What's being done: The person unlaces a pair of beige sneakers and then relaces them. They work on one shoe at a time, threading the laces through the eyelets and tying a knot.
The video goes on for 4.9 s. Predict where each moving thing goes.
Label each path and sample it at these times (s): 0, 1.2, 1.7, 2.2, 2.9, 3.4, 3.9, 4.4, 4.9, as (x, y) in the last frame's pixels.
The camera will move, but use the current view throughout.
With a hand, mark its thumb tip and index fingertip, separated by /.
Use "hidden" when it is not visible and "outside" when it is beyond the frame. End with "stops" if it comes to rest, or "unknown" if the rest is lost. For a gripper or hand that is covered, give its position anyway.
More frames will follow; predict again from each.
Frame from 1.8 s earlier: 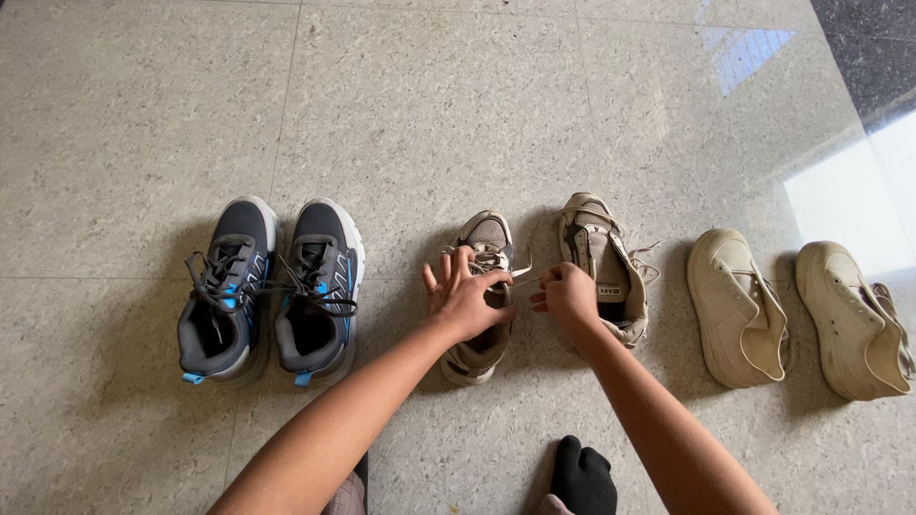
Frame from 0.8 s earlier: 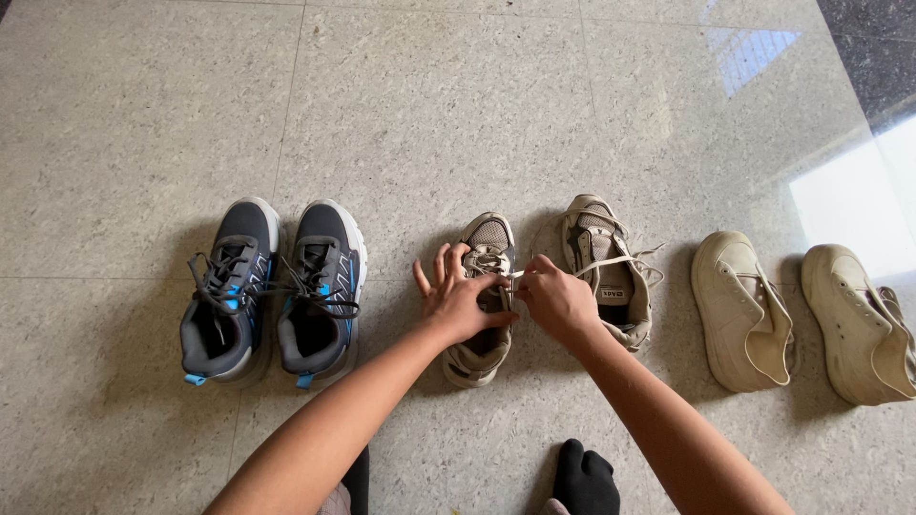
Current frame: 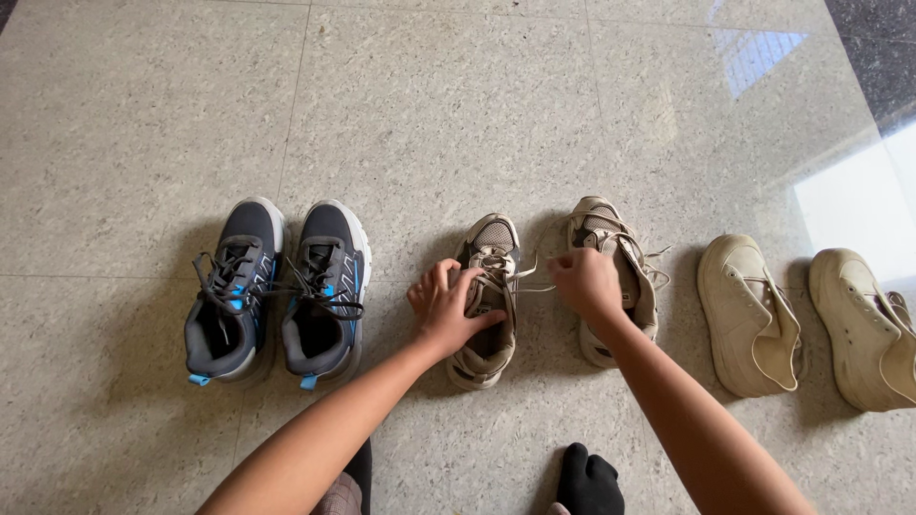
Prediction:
beige shoelace: (512, 276) (524, 287) (525, 290) (486, 273) stops
left hand: (505, 321)/(481, 269) (500, 309)/(489, 307) (486, 313)/(480, 284) (470, 301)/(461, 300) (456, 286)/(460, 286) (459, 286)/(462, 287) (454, 289)/(462, 291) stops
right hand: (552, 263)/(559, 265) (633, 185)/(628, 176) (646, 173)/(637, 160) (487, 277)/(487, 274) (482, 285)/(486, 286) (483, 291)/(486, 293) (479, 288)/(482, 293) (478, 288)/(485, 293) (472, 294)/(481, 297)

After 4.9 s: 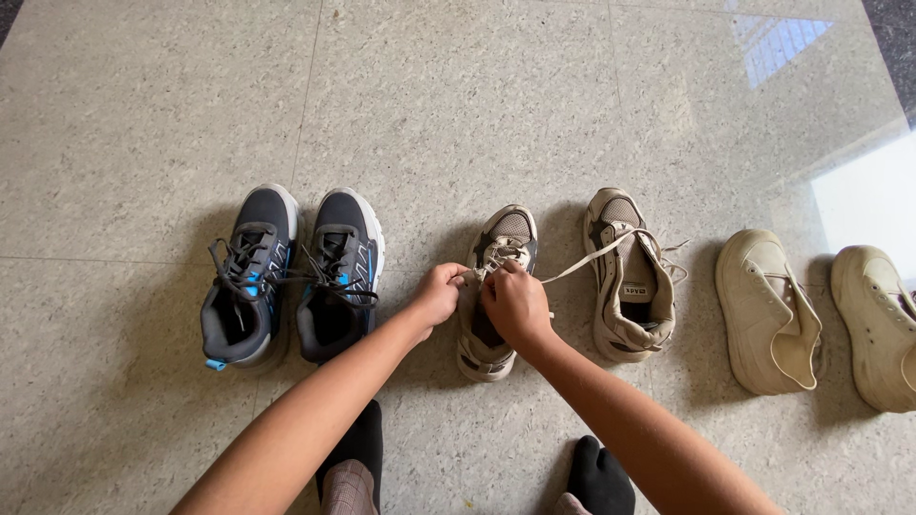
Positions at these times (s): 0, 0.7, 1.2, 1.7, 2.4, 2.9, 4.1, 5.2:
left hand: (463, 277)/(476, 281) (473, 274)/(473, 276) (462, 270)/(463, 271) (440, 261)/(442, 260) (453, 255)/(456, 245) (467, 268)/(462, 274) (368, 216)/(376, 221) (569, 246)/(558, 195)
right hand: (487, 283)/(496, 286) (499, 287)/(504, 285) (507, 300)/(525, 278) (518, 301)/(537, 306) (542, 293)/(546, 303) (519, 305)/(533, 302) (542, 283)/(541, 301) (643, 168)/(625, 173)

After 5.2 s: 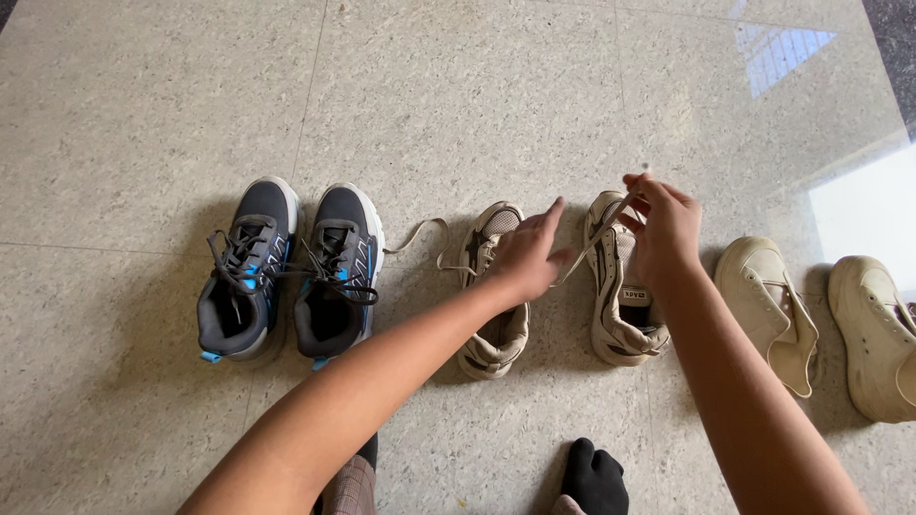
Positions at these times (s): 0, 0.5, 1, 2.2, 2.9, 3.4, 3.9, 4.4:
left hand: (569, 252)/(559, 200) (586, 224)/(573, 220) (586, 289)/(567, 309) (479, 292)/(471, 297) (467, 288)/(465, 291) (474, 291)/(470, 291) (455, 283)/(457, 286) (418, 253)/(422, 267)
right hand: (646, 176)/(628, 180) (593, 189)/(577, 190) (596, 200)/(578, 208) (491, 290)/(491, 284) (484, 304)/(486, 294) (483, 307)/(488, 302) (484, 304)/(486, 288) (493, 318)/(492, 282)

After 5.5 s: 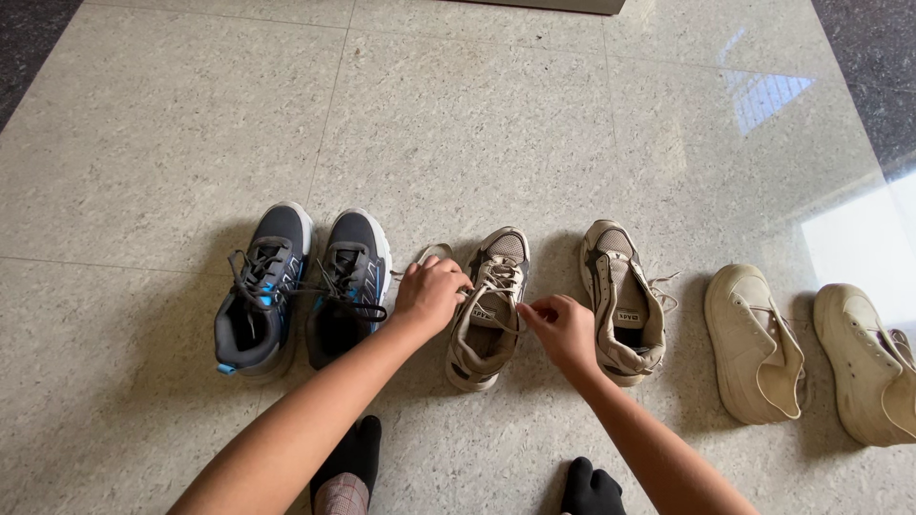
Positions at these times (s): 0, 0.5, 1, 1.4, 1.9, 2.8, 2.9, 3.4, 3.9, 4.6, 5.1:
left hand: (462, 295)/(465, 289) (432, 278)/(428, 293) (463, 297)/(467, 294) (430, 290)/(461, 298) (423, 292)/(448, 299) (449, 298)/(452, 277) (459, 285)/(456, 267) (499, 233)/(497, 231) (493, 210)/(507, 205) (506, 267)/(506, 250) (496, 300)/(494, 302)
right hand: (523, 309)/(532, 311) (514, 310)/(522, 309) (499, 333)/(523, 335) (514, 325)/(527, 330) (515, 326)/(530, 331) (518, 303)/(525, 304) (514, 296)/(517, 288) (494, 265)/(499, 260) (501, 264)/(505, 255) (514, 271)/(515, 272) (511, 315)/(522, 306)

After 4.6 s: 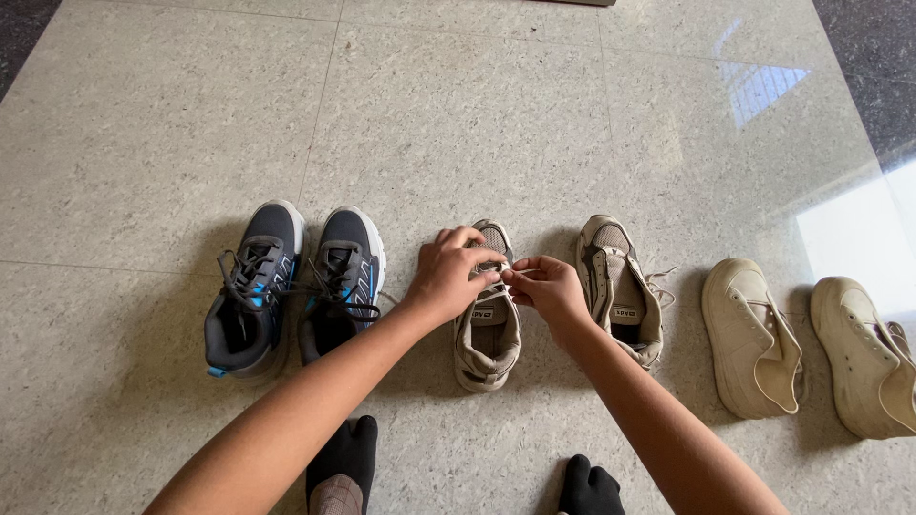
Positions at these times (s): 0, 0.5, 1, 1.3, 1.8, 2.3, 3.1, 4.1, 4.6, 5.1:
left hand: (504, 268)/(504, 251) (494, 300)/(491, 302) (497, 305)/(491, 307) (498, 304)/(492, 307) (501, 301)/(500, 305) (499, 302)/(503, 303) (497, 306)/(503, 307) (494, 307)/(500, 309) (502, 306)/(503, 304) (521, 326)/(514, 289)
right hand: (511, 271)/(513, 272) (509, 316)/(520, 306) (516, 312)/(520, 307) (516, 315)/(520, 303) (513, 321)/(519, 298) (512, 323)/(518, 296) (509, 325)/(519, 302) (514, 312)/(518, 300) (513, 311)/(520, 294) (523, 297)/(523, 301)

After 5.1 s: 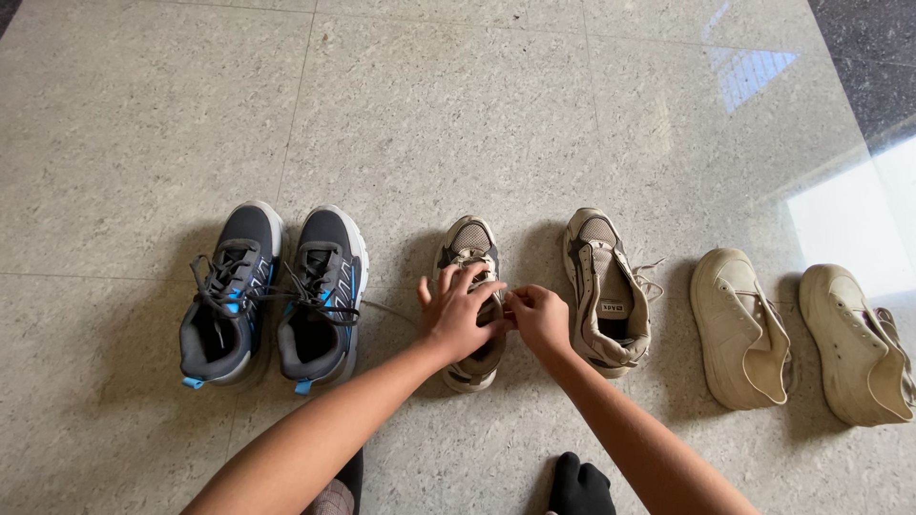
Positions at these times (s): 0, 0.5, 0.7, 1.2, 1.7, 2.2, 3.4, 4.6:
left hand: (506, 323)/(498, 286) (505, 334)/(500, 294) (505, 337)/(500, 295) (505, 332)/(487, 272) (448, 313)/(440, 309) (438, 303)/(433, 308) (486, 240)/(490, 244) (498, 272)/(494, 247)
right hand: (508, 294)/(508, 297) (560, 276)/(551, 280) (621, 255)/(610, 257) (601, 261)/(610, 252) (504, 305)/(502, 298) (522, 296)/(525, 298) (479, 275)/(487, 242) (506, 241)/(500, 243)

